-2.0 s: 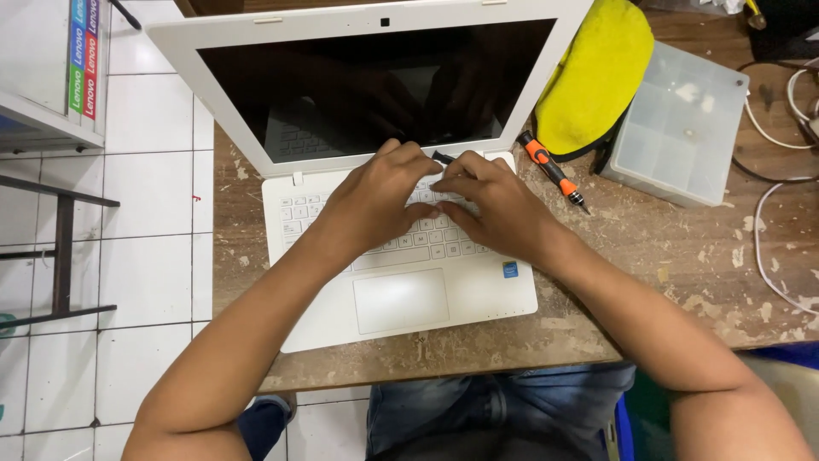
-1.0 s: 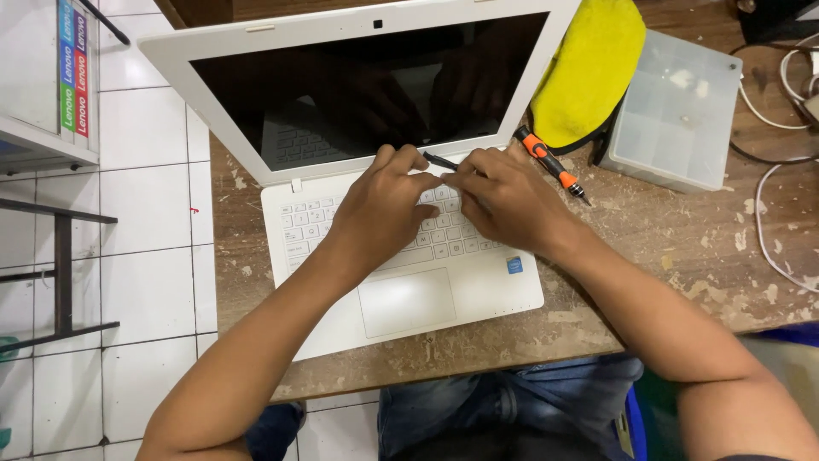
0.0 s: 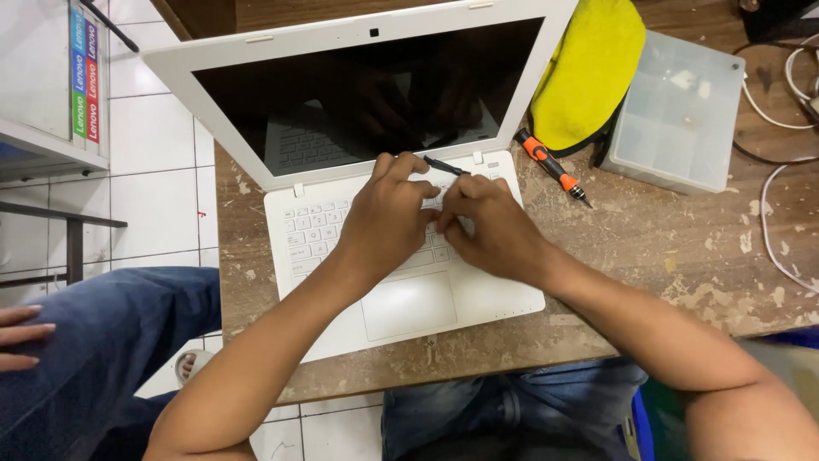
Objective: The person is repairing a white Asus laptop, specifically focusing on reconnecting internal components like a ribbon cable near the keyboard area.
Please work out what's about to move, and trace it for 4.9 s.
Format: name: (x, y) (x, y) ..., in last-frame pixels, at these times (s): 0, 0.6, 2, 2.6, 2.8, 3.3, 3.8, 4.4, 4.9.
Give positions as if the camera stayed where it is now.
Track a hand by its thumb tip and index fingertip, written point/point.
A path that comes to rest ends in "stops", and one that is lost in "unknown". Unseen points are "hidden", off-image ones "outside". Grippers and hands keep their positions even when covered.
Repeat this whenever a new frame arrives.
left hand: (428, 215)/(430, 199) (427, 212)/(431, 198) (419, 203)/(422, 195) stops
right hand: (452, 223)/(440, 220) (456, 203)/(448, 198) (451, 207)/(436, 202) (449, 203)/(434, 196) (451, 202)/(436, 196) (436, 200)/(432, 196) (433, 198)/(431, 197) (435, 197)/(439, 195) (432, 198)/(437, 194)

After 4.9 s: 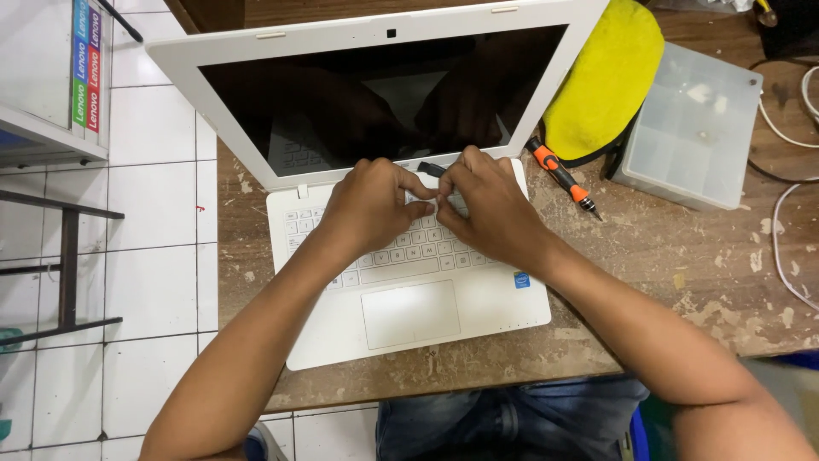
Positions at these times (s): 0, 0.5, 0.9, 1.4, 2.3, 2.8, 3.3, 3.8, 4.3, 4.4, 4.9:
small white keycap: (435, 200) (433, 199) (433, 201) (431, 199) (432, 200) (436, 198) (439, 202) (444, 205) (471, 179) (474, 183) (459, 194)
left hand: (423, 204)/(431, 195) (419, 209)/(420, 196) (422, 210)/(417, 205) (423, 210)/(418, 205) (422, 209)/(418, 207) (420, 209)/(418, 206) (421, 210)/(419, 205) (421, 210)/(418, 207) (424, 217)/(443, 213) (427, 214)/(448, 209) (455, 211)/(466, 195)
right hand: (440, 202)/(446, 198) (439, 200)/(446, 203) (440, 199)/(446, 202) (441, 200)/(450, 203) (440, 200)/(447, 203) (458, 205)/(449, 202) (452, 200)/(445, 201) (455, 196)/(448, 200) (480, 177)/(470, 172) (477, 182)/(472, 176) (470, 196)/(465, 188)

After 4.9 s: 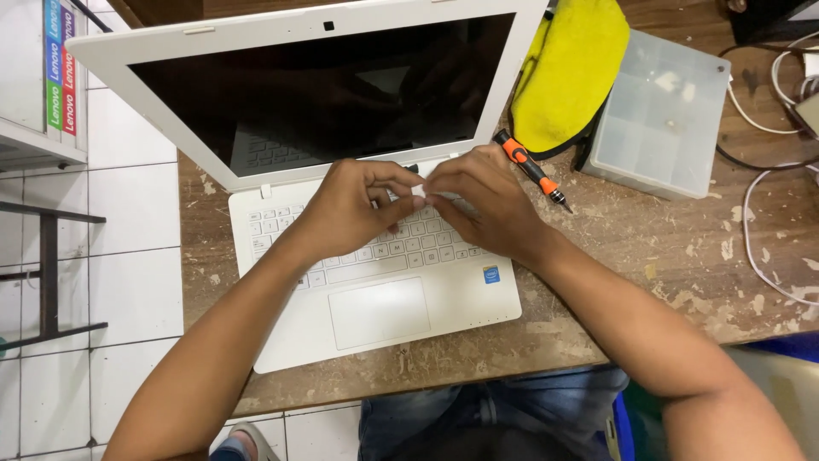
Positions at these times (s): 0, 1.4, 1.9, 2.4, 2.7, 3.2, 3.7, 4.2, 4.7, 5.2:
black plastic pry tool: (411, 169) (441, 185) (433, 180) (428, 187) (425, 191) (420, 198) (443, 196) (453, 197) (444, 200) (445, 205)
left hand: (414, 208)/(426, 192) (417, 207)/(421, 185) (417, 216)/(427, 186) (416, 223)/(427, 160) (416, 221)/(427, 163) (415, 217)/(427, 167) (417, 215)/(426, 191) (416, 212)/(422, 189) (423, 216)/(429, 193) (423, 222)/(431, 205)
right hand: (431, 193)/(424, 184) (441, 186)/(433, 180) (446, 194)/(432, 196) (436, 203)/(420, 204) (438, 200)/(420, 202) (437, 209)/(424, 214) (442, 194)/(436, 188) (435, 196)/(431, 189) (433, 202)/(417, 197) (433, 209)/(418, 209)

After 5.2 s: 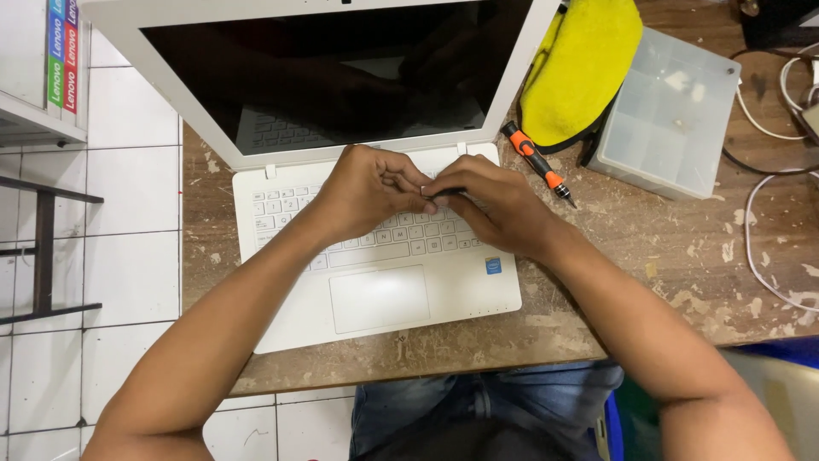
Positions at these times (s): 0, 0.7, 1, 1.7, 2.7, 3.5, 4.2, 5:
black plastic pry tool: (452, 191) (453, 191) (453, 184) hidden (472, 165) (458, 152) stops
small white keycap: (426, 191) (424, 192) (426, 191) (403, 141) (415, 171) (432, 180) (417, 190) (417, 192)
left hand: (428, 208)/(437, 191) (432, 209)/(434, 187) (432, 209)/(433, 187) (411, 146)/(410, 131) (416, 174)/(432, 132) (418, 194)/(437, 114) (399, 171)/(419, 166) (392, 191)/(401, 196)
right hand: (440, 196)/(425, 194) (441, 194)/(426, 192) (442, 189)/(429, 186) (417, 210)/(413, 205) (452, 170)/(446, 147) (440, 175)/(428, 165) (431, 190)/(427, 192) (446, 202)/(427, 200)

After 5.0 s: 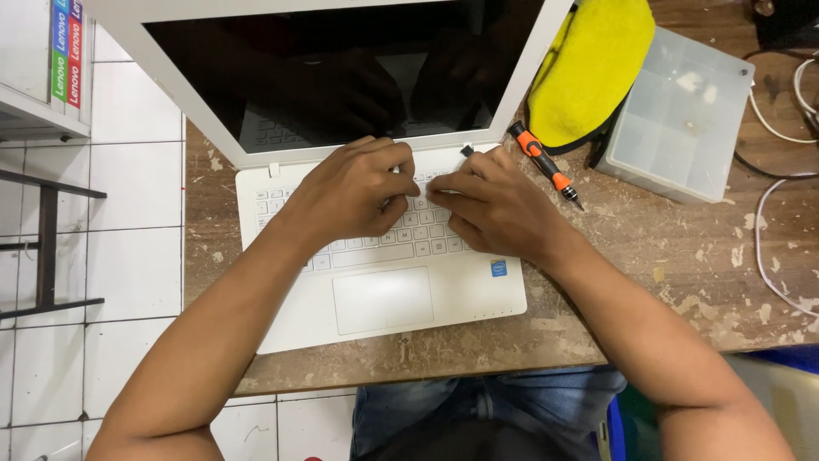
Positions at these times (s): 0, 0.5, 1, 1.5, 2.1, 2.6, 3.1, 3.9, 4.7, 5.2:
small white keycap: (424, 192) (421, 191) (426, 184) (415, 186) (426, 184) (447, 181) (424, 185) stops
left hand: (398, 191)/(407, 196) (396, 180)/(402, 188) (393, 174)/(400, 183) (392, 173)/(398, 183) (394, 184)/(406, 192) stops
right hand: (452, 202)/(434, 200) (453, 203)/(431, 197) (457, 187)/(435, 181) (438, 195)/(424, 187) (443, 180)/(430, 178) (453, 184)/(442, 179) (448, 180)/(435, 178) (438, 195)/(431, 187) (441, 206)/(432, 198) (448, 210)/(434, 204)

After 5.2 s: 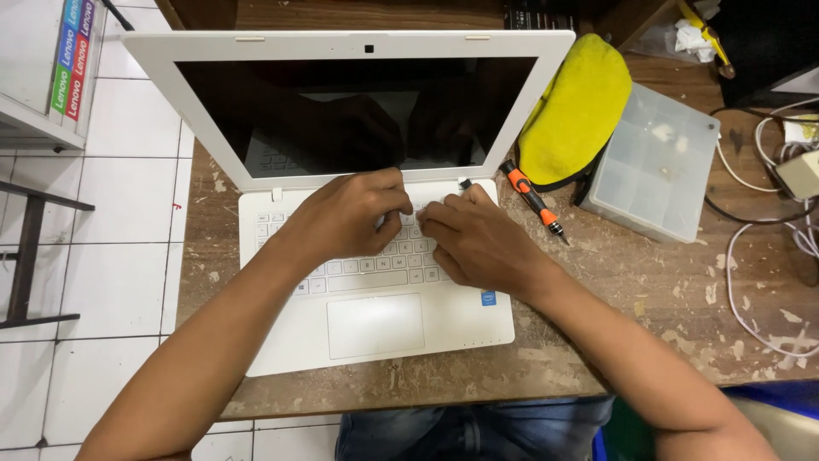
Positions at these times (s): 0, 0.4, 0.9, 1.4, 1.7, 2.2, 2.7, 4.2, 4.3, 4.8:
left hand: (390, 216)/(401, 220) (390, 221)/(405, 222) (396, 226)/(405, 225) (397, 230)/(407, 228) (403, 233)/(408, 214) (405, 230)/(413, 218) (410, 228)/(414, 213) (410, 227)/(409, 223) (411, 230)/(407, 224) (404, 233)/(399, 234)
right hand: (441, 240)/(428, 234) (441, 235)/(431, 234) (454, 228)/(431, 220) (449, 226)/(429, 223) (461, 227)/(446, 225) (460, 227)/(437, 212) (459, 228)/(437, 219) (455, 234)/(428, 223) stops

